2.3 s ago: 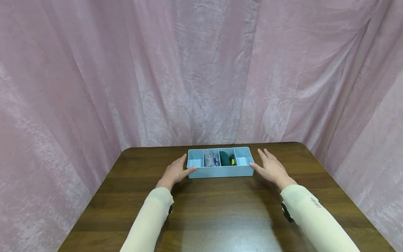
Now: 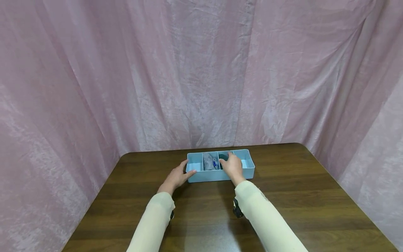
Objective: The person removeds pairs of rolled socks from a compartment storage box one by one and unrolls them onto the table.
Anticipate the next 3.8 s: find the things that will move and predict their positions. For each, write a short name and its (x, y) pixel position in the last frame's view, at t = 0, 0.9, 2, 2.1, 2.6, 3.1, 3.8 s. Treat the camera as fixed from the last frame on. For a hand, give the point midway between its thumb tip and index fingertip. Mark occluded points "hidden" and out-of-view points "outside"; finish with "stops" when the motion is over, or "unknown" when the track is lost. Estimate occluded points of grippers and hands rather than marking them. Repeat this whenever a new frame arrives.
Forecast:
left hand: (190, 164) (190, 164) (190, 164) (190, 164) (190, 164) (189, 163) (205, 155)
right hand: (222, 155) (221, 163) (221, 166) (221, 166) (222, 160) (223, 153) (224, 147)

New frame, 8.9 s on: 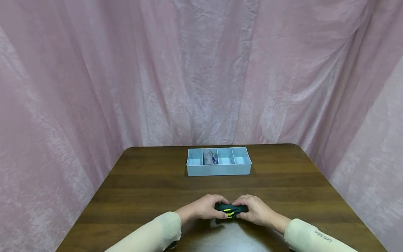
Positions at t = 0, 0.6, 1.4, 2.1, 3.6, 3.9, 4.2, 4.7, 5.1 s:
left hand: (226, 210) (223, 208) (219, 206) (218, 207) (219, 217) stops
right hand: (232, 211) (232, 210) (230, 205) (230, 202) (228, 197) (228, 195) stops

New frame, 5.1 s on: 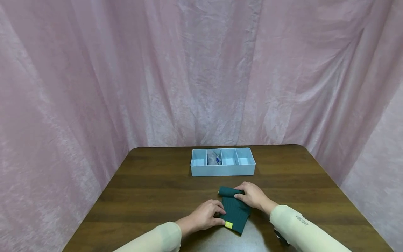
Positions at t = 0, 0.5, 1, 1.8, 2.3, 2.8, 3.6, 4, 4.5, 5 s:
right hand: (232, 193) (234, 186) (231, 188) (231, 186) (230, 186) (234, 180) (234, 180) (235, 185) (235, 186) (232, 184)

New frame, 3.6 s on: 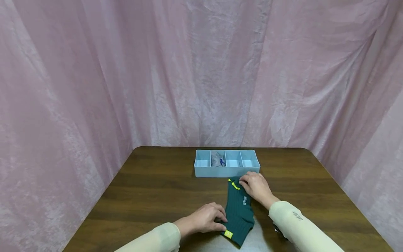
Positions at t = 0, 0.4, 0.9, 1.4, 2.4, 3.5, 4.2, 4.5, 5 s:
left hand: (225, 225) (225, 225) (225, 226) (224, 225) (215, 215) (215, 216) (212, 209) (211, 205) (211, 199)
right hand: (238, 182) (238, 188) (239, 188) (236, 187) (250, 195) (247, 195) (253, 201) (254, 204) (253, 200)

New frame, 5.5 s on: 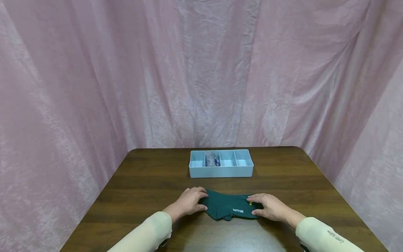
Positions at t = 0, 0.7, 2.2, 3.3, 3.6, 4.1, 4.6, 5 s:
dark green pair of socks with yellow marks: (229, 206) (229, 205) (230, 208) (229, 209) (229, 210) (233, 210) stops
left hand: (206, 202) (206, 197) (212, 195) (218, 192) (219, 198) (224, 198) (225, 191) (216, 188)
right hand: (246, 205) (247, 210) (243, 220) (236, 223) (234, 222) (238, 227) (239, 218) (242, 193)

